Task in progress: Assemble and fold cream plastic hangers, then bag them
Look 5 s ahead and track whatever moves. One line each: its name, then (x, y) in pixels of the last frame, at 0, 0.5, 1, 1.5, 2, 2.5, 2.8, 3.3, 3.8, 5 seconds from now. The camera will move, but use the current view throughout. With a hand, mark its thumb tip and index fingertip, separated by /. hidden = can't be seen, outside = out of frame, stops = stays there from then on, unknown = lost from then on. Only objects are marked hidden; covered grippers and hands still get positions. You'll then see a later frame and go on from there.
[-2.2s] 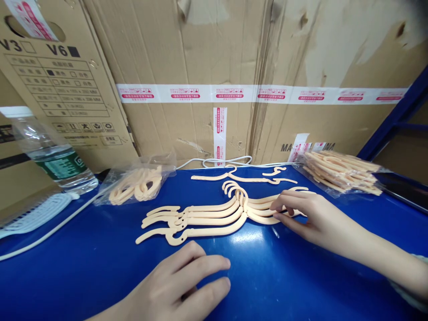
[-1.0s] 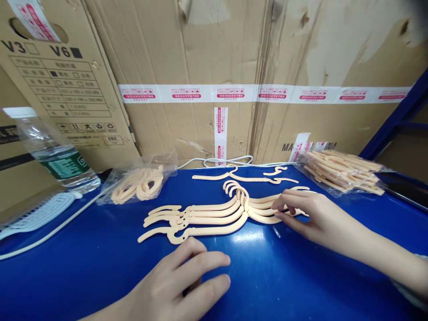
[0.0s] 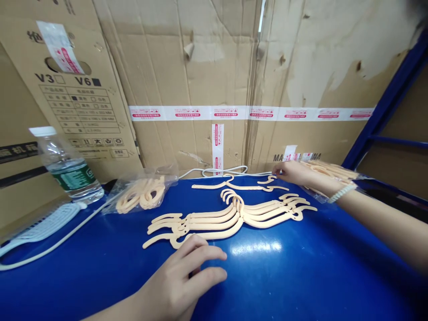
cream plastic hanger end piece: (269, 180) (267, 177) (246, 168) (192, 233) (186, 231) (184, 226) (178, 218) (161, 213) (165, 212) (159, 214)
cream folding plastic hanger: (229, 185) (229, 185) (229, 185) (229, 185) (228, 185) (228, 182) (236, 169) (258, 188) (258, 202) (245, 212)
left hand: (204, 269)/(225, 279) (199, 270)/(227, 282) (205, 260)/(225, 258) (202, 232)/(204, 242) (196, 222)/(201, 233) (193, 219)/(190, 230) (199, 224)/(187, 222) (190, 213)/(187, 214) (194, 216)/(189, 222) (190, 218)/(179, 226)
right hand: (279, 174)/(274, 176) (276, 178)/(270, 181) (250, 172)/(250, 176) (200, 248)/(207, 240) (242, 185)/(242, 185) (242, 187)/(244, 187) (250, 181)/(255, 179) (270, 201)/(265, 196) (273, 205)/(268, 203) (269, 220)/(261, 217)

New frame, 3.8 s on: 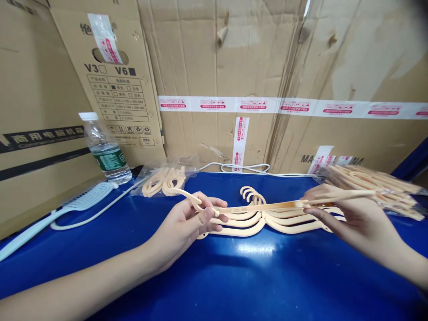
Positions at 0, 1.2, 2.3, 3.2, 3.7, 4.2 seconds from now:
cream plastic hanger end piece: (193, 200) (185, 202) (200, 255) (194, 227) (198, 218) (199, 208)
cream folding plastic hanger: (294, 204) (276, 212) (279, 214) (268, 224) (265, 218) (260, 208)
cream folding plastic hanger: (264, 221) (264, 221) (264, 221) (264, 221) (263, 213) (257, 204)
bunch of cream plastic hangers: (259, 212) (259, 212) (259, 212) (259, 212) (259, 206) (255, 197)
left hand: (220, 208)/(213, 214) (215, 210)/(202, 216) outside outside/(255, 274) (244, 303)/(255, 260) (238, 281)/(247, 239)
right hand: (307, 210)/(302, 207) (303, 225)/(293, 220) (306, 231)/(313, 236) (299, 237)/(293, 235) (294, 228)/(293, 232) (290, 218)/(284, 219)

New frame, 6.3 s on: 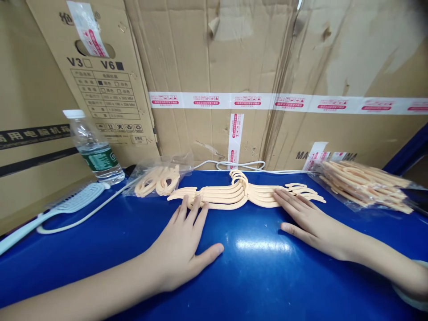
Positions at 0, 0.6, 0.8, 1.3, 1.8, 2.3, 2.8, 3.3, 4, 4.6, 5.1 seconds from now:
cream plastic hanger end piece: (188, 199) (193, 194) (195, 192) (193, 192) (192, 193) (195, 186) (197, 192) (201, 210) (203, 203) (219, 211) (235, 221)
cream folding plastic hanger: (247, 197) (249, 193) (248, 193) (246, 191) (245, 189) (262, 165) (243, 186) (244, 192) (244, 188) (265, 252) (250, 263)
left hand: (217, 247)/(209, 202) (218, 229)/(214, 193) (226, 268)/(240, 225) (223, 267)/(239, 229) (216, 230)/(222, 209) (211, 213)/(211, 202) (210, 212)/(205, 189) (212, 217)/(216, 203) (216, 206)/(205, 192) (229, 218)/(225, 213) (237, 230)/(231, 222)
right hand: (279, 225)/(270, 194) (286, 209)/(277, 187) (294, 205)/(282, 194) (287, 207)/(282, 203) (285, 207)/(284, 207) (299, 193)/(298, 187) (286, 213)/(279, 207) (292, 214)/(278, 213) (291, 211)/(278, 201) (292, 210)/(290, 193) (274, 268)/(251, 244)

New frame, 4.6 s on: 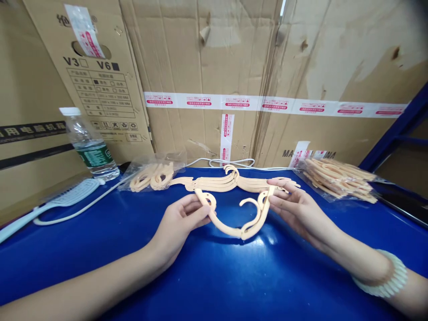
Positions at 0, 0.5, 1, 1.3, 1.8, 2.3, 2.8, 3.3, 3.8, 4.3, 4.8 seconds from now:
cream plastic hanger end piece: (208, 200) (222, 209) hidden hidden hidden hidden hidden hidden hidden hidden hidden
cream folding plastic hanger: (242, 227) (229, 236) (231, 230) (231, 223) (230, 231) (231, 237) (230, 238) (228, 232) (225, 227) stops
left hand: (215, 204)/(213, 201) (222, 213)/(218, 209) (226, 226)/(227, 217) (225, 223)/(229, 212) (225, 225)/(232, 214) (210, 248)/(230, 217) (213, 230)/(224, 215) (226, 254)/(224, 223) (219, 249)/(223, 222) (218, 252)/(227, 249) (220, 248)/(231, 252)
right hand: (269, 196)/(271, 183) (250, 241)/(234, 226) (251, 243)/(233, 218) (254, 236)/(236, 212) (253, 241)/(237, 219) (247, 242)/(235, 208) (250, 238)/(239, 223) (252, 240)/(233, 227) (251, 245)/(234, 219) (252, 256)/(228, 230) (251, 263)/(226, 238)

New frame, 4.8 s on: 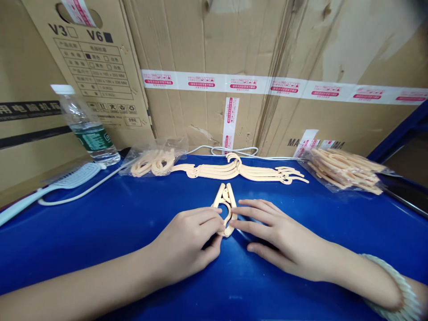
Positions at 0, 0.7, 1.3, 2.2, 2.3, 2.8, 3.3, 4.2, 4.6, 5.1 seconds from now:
cream folding plastic hanger: (225, 211) (224, 212) (224, 211) (224, 211) (225, 211) (220, 209) (217, 213) (220, 217) stops
cream folding plastic hanger: (239, 173) (239, 173) (239, 173) (239, 173) (239, 173) (239, 173) (240, 173) (233, 169) (230, 167) (232, 166)
left hand: (220, 232)/(230, 236) (222, 232)/(228, 239) (219, 231)/(229, 236) (221, 232)/(226, 238) (221, 232)/(226, 238) (217, 231)/(220, 238) (208, 205)/(216, 201) (197, 198)/(196, 172) (202, 189)/(201, 180) (207, 190)/(204, 183)
right hand: (251, 247)/(226, 223) (251, 247)/(227, 223) (249, 245)/(226, 223) (250, 246)/(226, 222) (258, 224)/(238, 203) (274, 187)/(266, 180) (271, 187)/(271, 188) (272, 189)/(270, 188) (274, 189)/(263, 183) (285, 182)/(273, 175)

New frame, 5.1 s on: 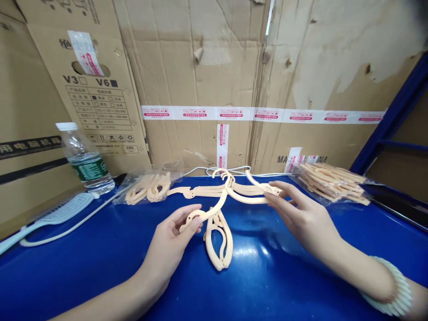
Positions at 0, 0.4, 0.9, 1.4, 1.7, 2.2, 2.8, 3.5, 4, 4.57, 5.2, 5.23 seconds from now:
cream folding plastic hanger: (219, 241) (219, 241) (219, 241) (219, 241) (219, 241) (219, 241) (219, 241) (219, 241) (220, 239) (218, 234) (213, 231) (212, 231)
cream folding plastic hanger: (227, 189) (230, 193) (242, 254) (234, 247) (233, 239) (234, 233) (233, 235) (234, 240) (243, 238) (244, 247) (238, 239) (238, 238)
left hand: (205, 215)/(201, 207) (201, 210)/(192, 198) (220, 226)/(215, 216) (217, 228)/(206, 215) (219, 236)/(222, 234) (224, 246)/(230, 228) (216, 233)/(223, 223) (225, 248)/(236, 232) (220, 261)/(229, 247) (225, 275)/(235, 253) (218, 258)/(231, 250) (218, 258)/(231, 250)
right hand: (278, 202)/(266, 194) (270, 202)/(267, 191) (258, 222)/(265, 221) (254, 259)/(233, 236) (254, 251)/(234, 228) (256, 260)/(233, 229) (261, 271)/(238, 233) (267, 277)/(241, 241) (257, 251)/(239, 225) (258, 288)/(240, 239) (253, 263)/(243, 240) (252, 264)/(243, 240)

